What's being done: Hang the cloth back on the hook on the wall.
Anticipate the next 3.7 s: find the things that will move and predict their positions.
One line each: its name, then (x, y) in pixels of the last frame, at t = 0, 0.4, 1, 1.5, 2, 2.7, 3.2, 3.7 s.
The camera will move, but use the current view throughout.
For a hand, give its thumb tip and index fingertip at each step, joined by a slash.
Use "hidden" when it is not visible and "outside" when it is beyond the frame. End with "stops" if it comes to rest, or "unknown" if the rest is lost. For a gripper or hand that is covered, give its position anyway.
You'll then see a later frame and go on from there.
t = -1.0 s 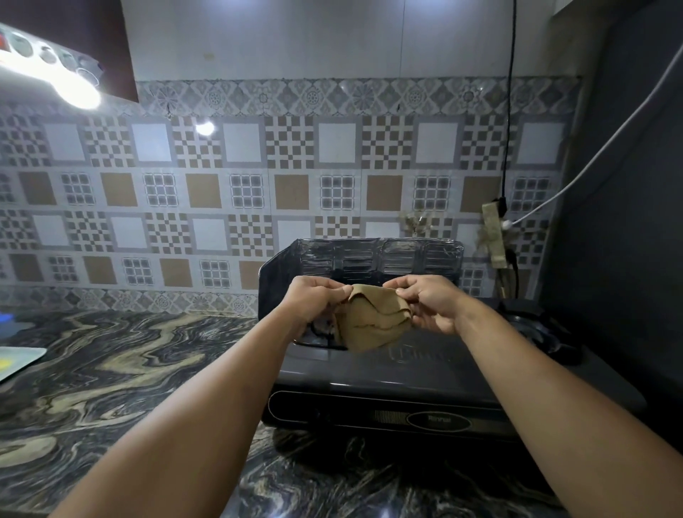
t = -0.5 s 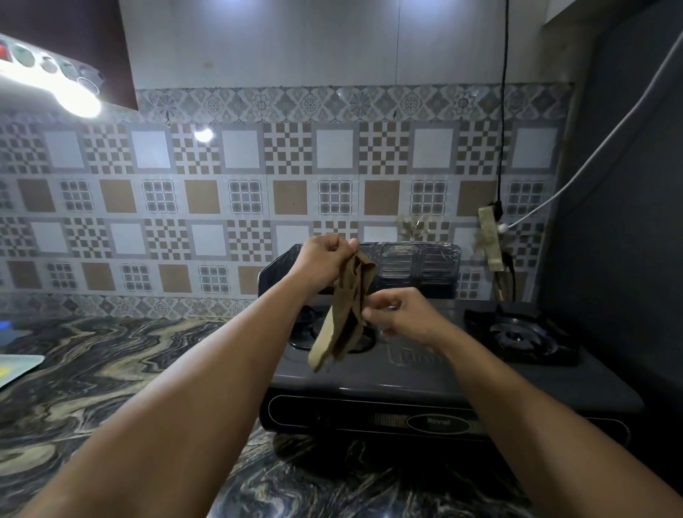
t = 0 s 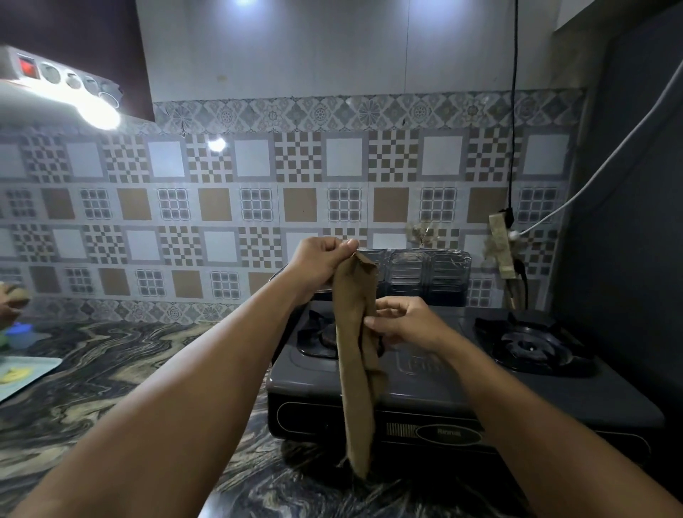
brown cloth: (359, 352) (351, 326) (426, 352) (449, 309) (441, 273) (425, 268) (421, 263) (419, 266)
left hand: (357, 241)/(347, 262) (356, 228)/(344, 249) (402, 348)/(408, 340) (423, 267)/(440, 270) (425, 242)/(429, 239) (407, 242)/(419, 241) (411, 242)/(412, 242) (408, 263)/(405, 260)
right hand: (365, 322)/(363, 311) (386, 288)/(384, 290) (438, 255)/(425, 257) (475, 238)/(477, 271) (467, 251)/(469, 245) (443, 245)/(432, 244) (431, 242)/(425, 241) (442, 269)/(429, 259)

